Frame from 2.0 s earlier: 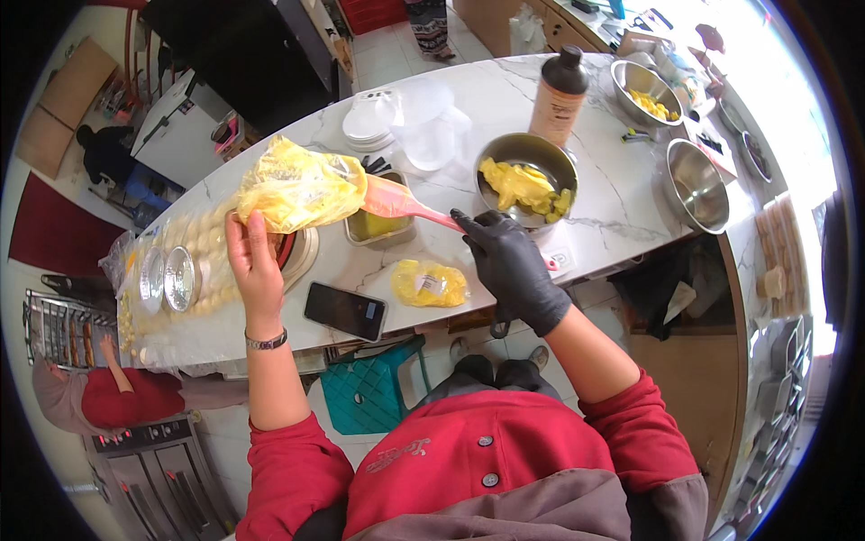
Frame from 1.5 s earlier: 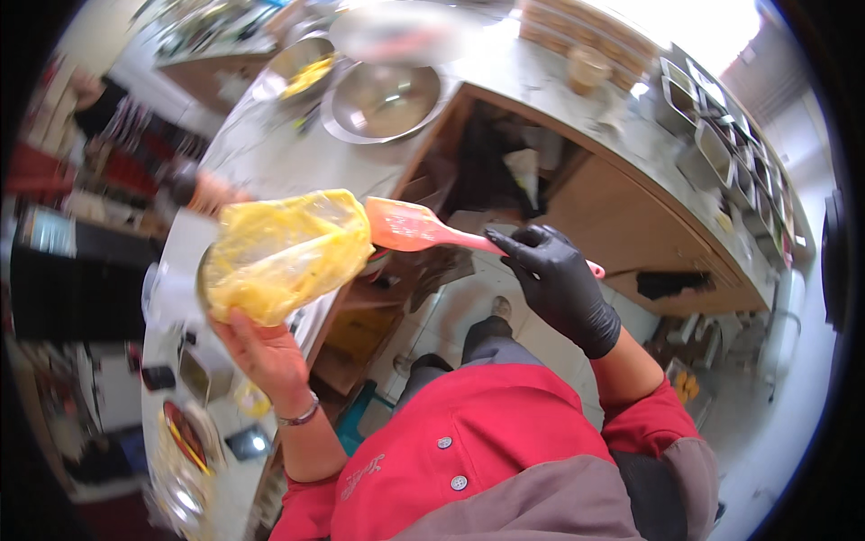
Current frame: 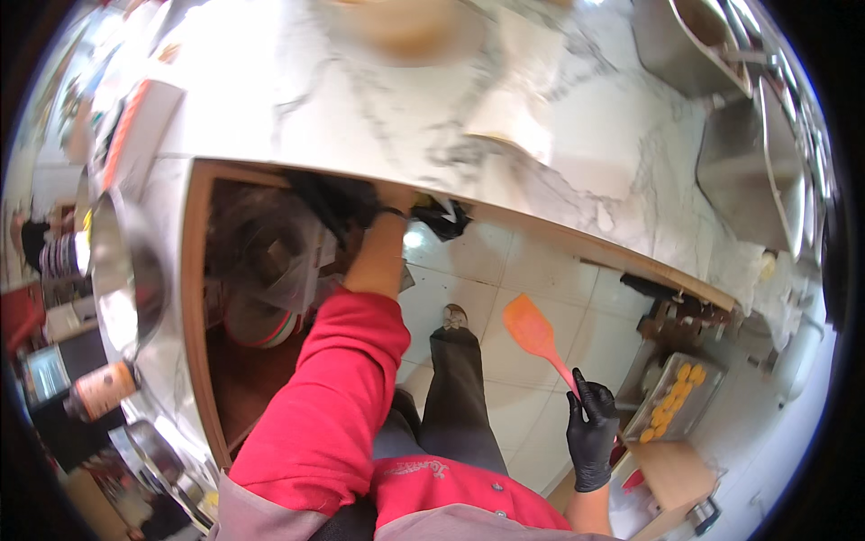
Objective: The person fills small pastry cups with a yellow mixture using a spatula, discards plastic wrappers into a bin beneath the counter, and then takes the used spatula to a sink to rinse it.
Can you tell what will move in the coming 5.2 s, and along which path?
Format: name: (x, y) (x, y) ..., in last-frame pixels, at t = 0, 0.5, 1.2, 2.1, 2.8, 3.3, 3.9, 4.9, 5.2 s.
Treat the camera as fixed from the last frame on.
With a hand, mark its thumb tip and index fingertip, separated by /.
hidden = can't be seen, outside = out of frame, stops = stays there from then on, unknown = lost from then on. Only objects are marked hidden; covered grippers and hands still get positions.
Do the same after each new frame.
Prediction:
pink silicone spatula: (556, 357) (271, 426) (168, 499) (135, 514) (144, 504) (127, 507) (117, 490) (148, 503) (146, 502)
small labelled plastic bag of butter: (211, 508) (211, 508) (216, 499) (155, 525) (154, 509) (151, 508) (152, 494) (150, 511) (148, 511)
left hand: (409, 162)/(398, 153) (230, 465)/(225, 454) (217, 498)/(219, 502) (158, 525)/(157, 521) (152, 511)/(149, 505) (160, 508)/(152, 499) (157, 503)/(145, 483) (138, 511)/(136, 501) (137, 512)/(136, 502)
right hand: (574, 400)/(578, 373) (344, 471)/(291, 459) (173, 504)/(161, 501) (146, 514)/(140, 507) (146, 500)/(142, 495) (144, 510)/(137, 502) (134, 499)/(131, 488) (147, 504)/(160, 502) (146, 503)/(159, 502)

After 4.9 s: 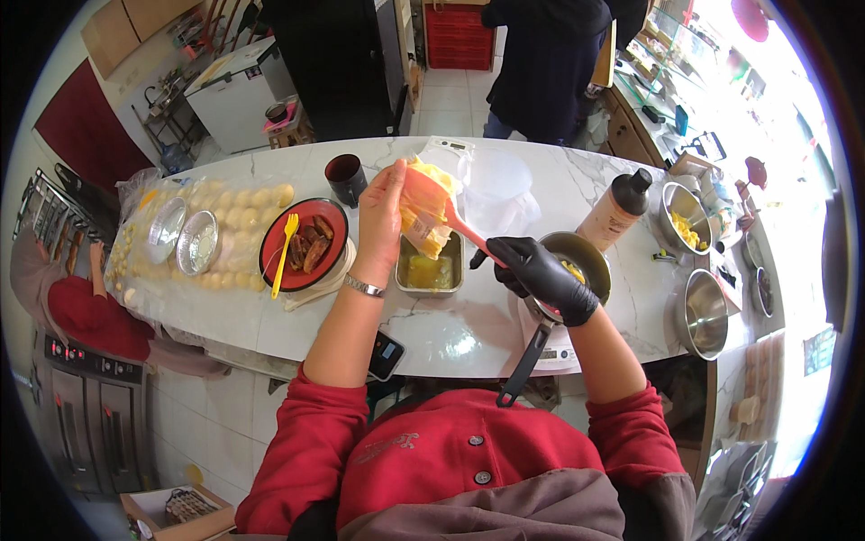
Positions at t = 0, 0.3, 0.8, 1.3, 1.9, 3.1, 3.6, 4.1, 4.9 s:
pink silicone spatula: (459, 225) (462, 221) (458, 231) (472, 238) (479, 240) (483, 252) (488, 239) (485, 221) (484, 217)
small labelled plastic bag of butter: (427, 214) (422, 206) (421, 217) (421, 205) (424, 212) (423, 226) (430, 226) (431, 230) (438, 228)
left hand: (396, 164)/(412, 167) (394, 161)/(404, 163) (380, 168)/(394, 168) (391, 173)/(406, 167) (402, 176)/(425, 170) (410, 193)/(424, 197) (387, 193)/(411, 176) (410, 192)/(432, 198) (427, 183)/(451, 201)
right hand: (492, 244)/(480, 265) (493, 240)/(476, 259) (483, 247)/(474, 267) (492, 253)/(480, 274) (499, 252)/(490, 271) (503, 259)/(492, 279) (497, 251)/(495, 272) (505, 233)/(504, 230) (503, 227)/(500, 225)

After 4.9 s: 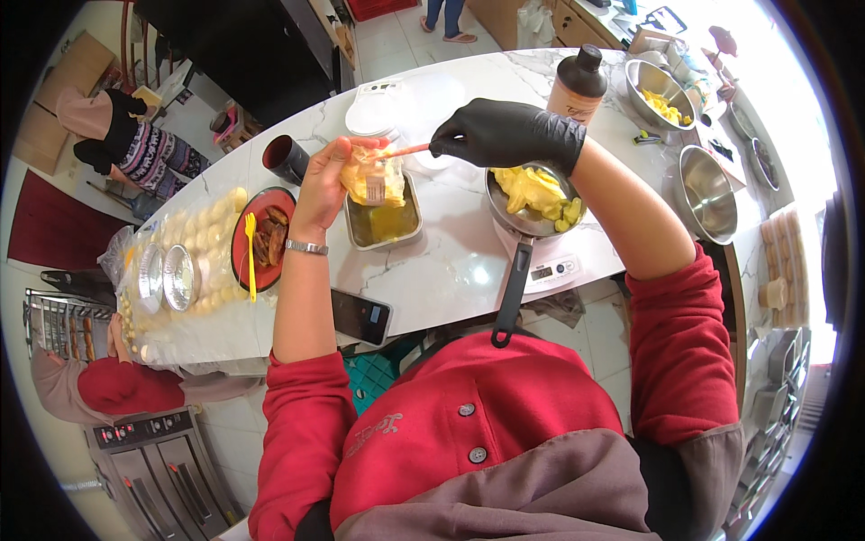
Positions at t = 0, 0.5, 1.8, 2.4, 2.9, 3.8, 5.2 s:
pink silicone spatula: (416, 149) (407, 152) (407, 175) (398, 172) (385, 169) (412, 197) (411, 172)
small labelled plastic bag of butter: (372, 177) (384, 182) (371, 176) (367, 174) (371, 173) (355, 167) (380, 162)
left hand: (342, 136)/(378, 145) (359, 131)/(387, 150) (351, 137)/(373, 136) (339, 147)/(358, 165) (350, 133)/(368, 150) (338, 124)/(348, 135) (361, 120)/(383, 139)
right hand: (439, 152)/(440, 151) (430, 152)/(437, 148) (420, 180)/(433, 181) (421, 183)/(429, 183) (417, 187)/(418, 182) (442, 201)/(447, 198) (430, 185)/(444, 188)

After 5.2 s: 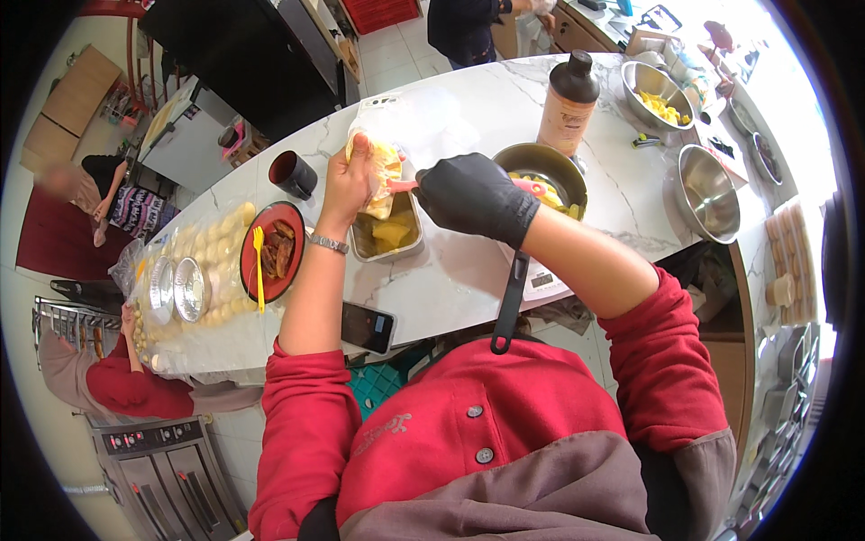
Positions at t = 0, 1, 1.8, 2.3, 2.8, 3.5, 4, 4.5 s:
pink silicone spatula: (409, 185) (419, 188) (408, 182) (396, 193) (393, 206) (416, 207) (432, 209) (463, 173)
small labelled plastic bag of butter: (380, 176) (381, 180) (391, 171) (388, 169) (385, 173) (369, 169) (368, 190) (357, 185)
left hand: (359, 136)/(383, 153) (347, 164)/(361, 171) (367, 158)/(381, 164) (364, 164)/(374, 171) (367, 170)/(361, 170) (346, 156)/(344, 159) (336, 180)/(346, 183) (324, 180)/(336, 183)
right hand: (427, 197)/(442, 199) (431, 191)/(448, 196) (422, 187)/(439, 190) (420, 214)/(424, 211) (426, 217)/(429, 213) (443, 216)/(449, 217) (463, 212)/(466, 211) (495, 180)/(502, 177)

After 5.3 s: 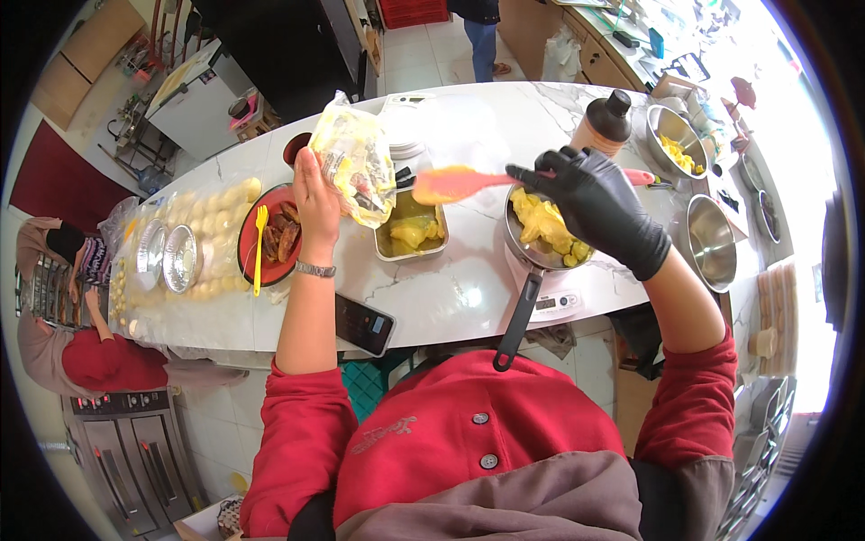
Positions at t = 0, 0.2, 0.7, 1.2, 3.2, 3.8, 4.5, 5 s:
pink silicone spatula: (500, 179) (477, 160) (458, 143) (462, 130) (460, 162) (456, 162) (465, 136) (468, 171)
small labelled plastic bag of butter: (355, 161) (379, 159) (390, 156) (389, 155) (391, 172) (378, 156) (383, 160) (366, 151)
left hand: (301, 155)/(321, 147) (341, 145)/(359, 143) (348, 108)/(381, 105) (360, 96)/(374, 104) (368, 125)/(395, 132) (373, 127)/(388, 136) (358, 116)/(382, 121) (347, 110)/(383, 116)
right hand: (552, 197)/(519, 174) (541, 180)/(497, 149) (522, 170)/(476, 136) (521, 156)/(477, 122) (493, 171)/(473, 162) (503, 165)/(471, 155) (509, 155)/(487, 137) (505, 180)/(486, 166)

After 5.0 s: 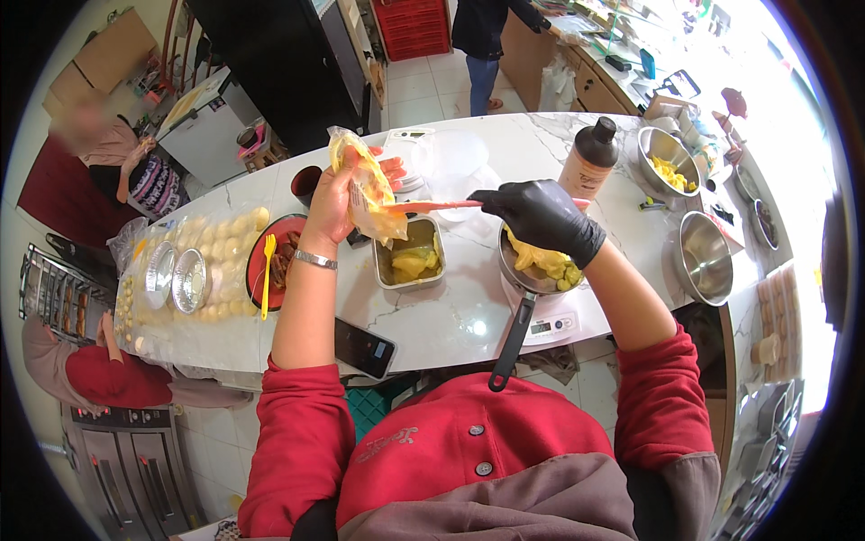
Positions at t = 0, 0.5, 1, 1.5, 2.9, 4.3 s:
pink silicone spatula: (462, 204) (466, 206) (457, 226) (448, 212) (440, 216) (455, 218)
small labelled plastic bag of butter: (368, 187) (374, 185) (365, 182) (391, 181) (412, 189) (415, 189)
left hand: (350, 148)/(383, 153) (351, 144)/(386, 143) (340, 155)/(371, 147) (392, 150)/(398, 149) (412, 171)/(429, 187) (388, 229)/(390, 212)
right hand: (497, 211)/(479, 199) (490, 215)/(482, 209) (486, 233)/(470, 247) (469, 225)/(460, 228) (456, 223)/(468, 226) (467, 222)/(468, 223)

